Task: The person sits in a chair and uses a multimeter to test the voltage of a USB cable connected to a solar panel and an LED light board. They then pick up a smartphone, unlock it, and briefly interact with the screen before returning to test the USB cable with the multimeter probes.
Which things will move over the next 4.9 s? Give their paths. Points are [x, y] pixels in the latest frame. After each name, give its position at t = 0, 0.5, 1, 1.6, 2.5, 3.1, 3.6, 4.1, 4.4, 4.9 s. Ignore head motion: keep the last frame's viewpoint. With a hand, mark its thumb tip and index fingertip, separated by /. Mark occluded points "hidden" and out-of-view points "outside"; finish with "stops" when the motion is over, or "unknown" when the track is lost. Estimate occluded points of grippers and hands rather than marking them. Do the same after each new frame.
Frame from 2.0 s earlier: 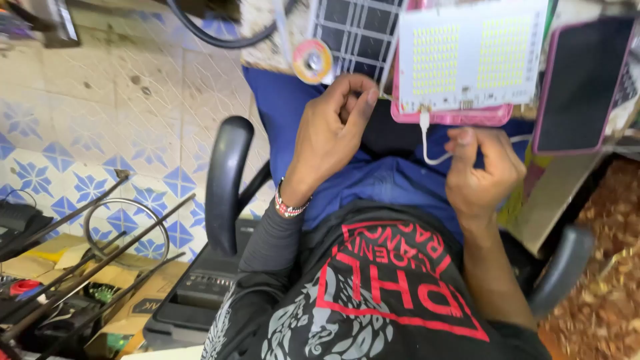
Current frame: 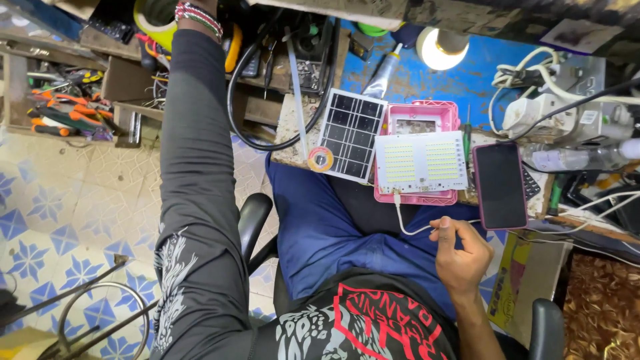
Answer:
red digital multimeter: hidden [242, 43] [230, 99] [214, 176] [233, 259] [110, 251] [180, 251] [231, 250] [317, 252] [345, 248]
red test probe with lead: hidden [261, 60] [268, 130] [278, 221] [279, 332] outside [450, 285] [469, 278] [434, 280] [409, 297]
black test probe with lead: hidden hidden hidden hidden [337, 252] outside [406, 329] [377, 325] stops
right hand: [446, 219]/[431, 232] [425, 223]/[414, 236] [395, 232]/[389, 242] [379, 274]/[362, 230] [367, 345]/[376, 244] outside [477, 334]/[462, 303] [495, 296]/[487, 294] [426, 275]/[427, 267] [408, 310]/[421, 304]

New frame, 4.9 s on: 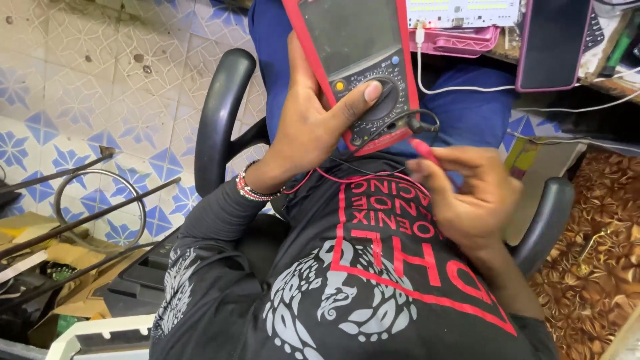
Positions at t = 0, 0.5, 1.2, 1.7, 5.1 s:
red digital multimeter: [357, 65] [362, 66] [363, 74] [118, 35] [316, 120]
red test probe with lead: [424, 152] [404, 137] [455, 206] [393, 139] [450, 150]
black test probe with lead: [376, 204] [376, 204] [376, 204] [483, 176] [530, 197]
left hand: [374, 87]/[332, 28] [382, 95]/[336, 38] [384, 126]/[351, 72] [64, 17]/outside [305, 117]/[298, 126]
right hand: [423, 161]/[440, 154] [401, 144]/[414, 142] [357, 211]/[346, 180] [563, 226]/[560, 200] [550, 201]/[602, 214]

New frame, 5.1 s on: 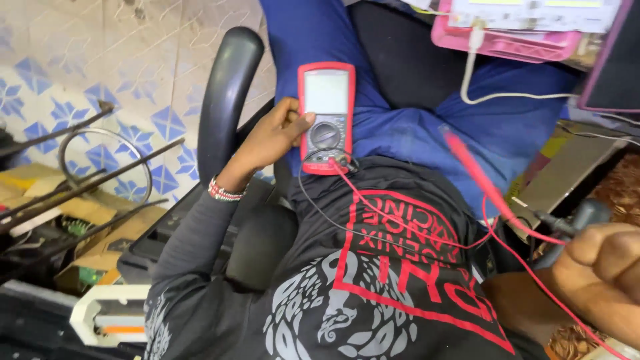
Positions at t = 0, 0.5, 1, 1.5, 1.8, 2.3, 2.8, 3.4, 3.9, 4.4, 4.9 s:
red digital multimeter: [326, 117] [325, 117] [330, 111] [326, 114] [330, 114] [332, 110] [328, 112] [329, 111] [333, 113] [352, 124] [352, 124]
red test probe with lead: [478, 178] [452, 177] [443, 176] [449, 177] [436, 168] [443, 176] [444, 175] [441, 172] [440, 173] [438, 168] [361, 47]
black test probe with lead: [555, 223] [481, 218] [500, 227] [506, 224] [506, 225] [509, 229] [509, 227] [510, 229] [502, 227] [509, 234] [584, 227]
left hand: [314, 115]/[306, 121] [311, 121]/[294, 111] [335, 132]/[326, 131] [309, 111]/[289, 131] [311, 120]/[290, 130] [339, 132]/[320, 127] [332, 125]/[310, 148] [335, 142]/[329, 140] [322, 136]/[333, 137] [438, 238]/[478, 170] [342, 136]/[366, 85]
right hand: [592, 301]/outside [596, 297]/[545, 269] [589, 265]/[514, 254] [594, 251]/[523, 240] [592, 251]/[517, 242] [583, 242]/[513, 241] [574, 236]/[515, 237] [572, 239]/[512, 237] [556, 239]/[503, 241] [591, 262]/[511, 250] [489, 236]/[519, 261]

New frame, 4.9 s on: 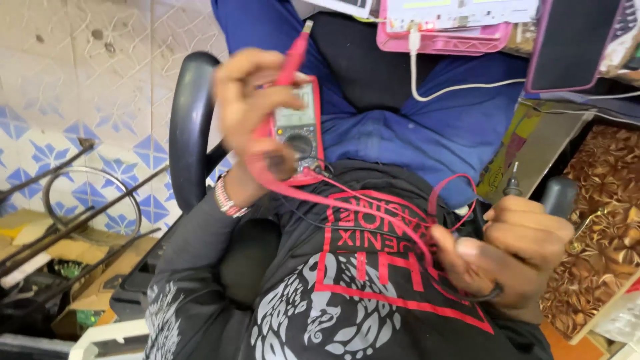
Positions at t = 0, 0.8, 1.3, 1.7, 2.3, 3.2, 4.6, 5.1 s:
red test probe with lead: [290, 68] [327, 38] [351, 9] [358, 15] [356, 12] [368, 11] stops
black test probe with lead: [508, 210] [528, 92] [504, 72] [493, 70] [482, 67] stops
left hand: [269, 156]/[301, 103] [356, 54]/[357, 19] [390, 8]/[404, 9] [395, 14]/[406, 10] [395, 14]/[407, 10] [391, 16]/[393, 17] stops
right hand: [437, 228]/[463, 249] [629, 106]/[545, 62] [506, 64]/[493, 58] [496, 65]/[484, 55] [480, 65]/[473, 51] [476, 65]/[474, 50] stops

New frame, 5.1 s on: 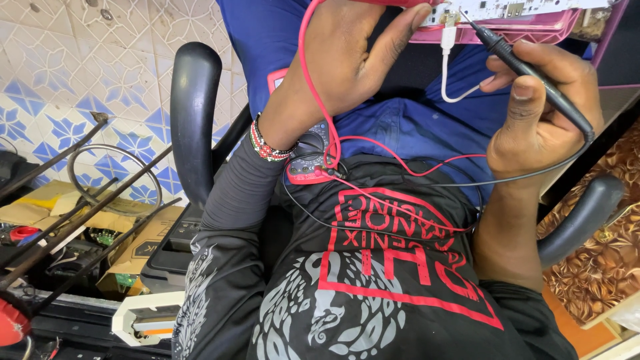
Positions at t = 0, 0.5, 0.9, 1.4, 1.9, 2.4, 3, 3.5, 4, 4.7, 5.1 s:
red test probe with lead: [385, 2] outside outside [373, 1] [353, 57] [361, 68] [403, 107] [559, 68] [586, 59] [589, 53] [571, 60]
black test probe with lead: [530, 76] [533, 76] [534, 75] [544, 81] [466, 84] [465, 84] [570, 156] [633, 145] [638, 150] outside [639, 137]
white USB cable: [446, 99] [446, 99] [446, 99] [446, 99] [446, 42] [446, 41] [505, 139] [541, 139] stops
smartphone in pink case: [620, 42] [620, 42] [620, 42] [620, 42] [620, 42] [620, 42] [620, 42] outside outside stops
white LED light board: [512, 9] [512, 9] [512, 9] [512, 9] [512, 9] [516, 2] outside stops
left hand: [418, 12]/[425, 2] [420, 12]/[431, 0] [421, 13]/[431, 2] [420, 13]/[433, 4] [413, 49]/[427, 50] [415, 53]/[436, 14] [470, 96]/[502, 80] [623, 79]/[588, 94] outside/[612, 92] outside/[599, 90] [634, 78]/[590, 94]
right hand: [525, 82]/[525, 48] [526, 81]/[526, 48] [526, 83]/[526, 48] [561, 99]/[536, 60] [441, 54]/[451, 58] [445, 52]/[452, 66] [561, 114]/[544, 114] [618, 110]/[613, 105] [629, 109]/[620, 102] [627, 98]/[614, 98] [619, 99]/[612, 97]

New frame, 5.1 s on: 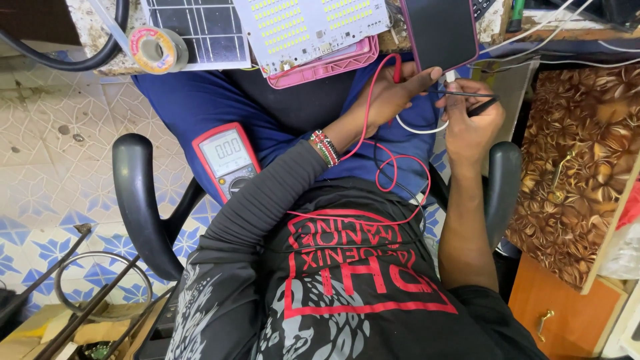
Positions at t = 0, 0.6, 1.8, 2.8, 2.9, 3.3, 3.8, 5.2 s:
red test probe with lead: [397, 70] [395, 68] [383, 97] [219, 79] [218, 77] [221, 70] [177, 102] [206, 84]
black test probe with lead: [481, 107] [481, 106] [476, 119] [322, 113] [319, 115] [311, 114] [375, 130] [348, 99]
white USB cable: [422, 131] [422, 131] [425, 137] [289, 84] [288, 84] [282, 83] [305, 126] [305, 126]
smartphone in pink case: [442, 34] [441, 33] [430, 29] [384, 29] stops
left hand: [437, 69]/[426, 88] [436, 70]/[436, 81] [406, 83]/[405, 105] [246, 54]/[245, 79] [247, 55]/[246, 77] [242, 56]/[242, 73] [158, 66]/[199, 71] [238, 77]/[249, 61]
right hand: [453, 86]/[449, 85] [453, 83]/[449, 85] [446, 88]/[460, 91] [293, 88]/[303, 95] [292, 87]/[303, 97] [284, 86]/[298, 99] [362, 99]/[350, 91] [329, 87]/[331, 75]

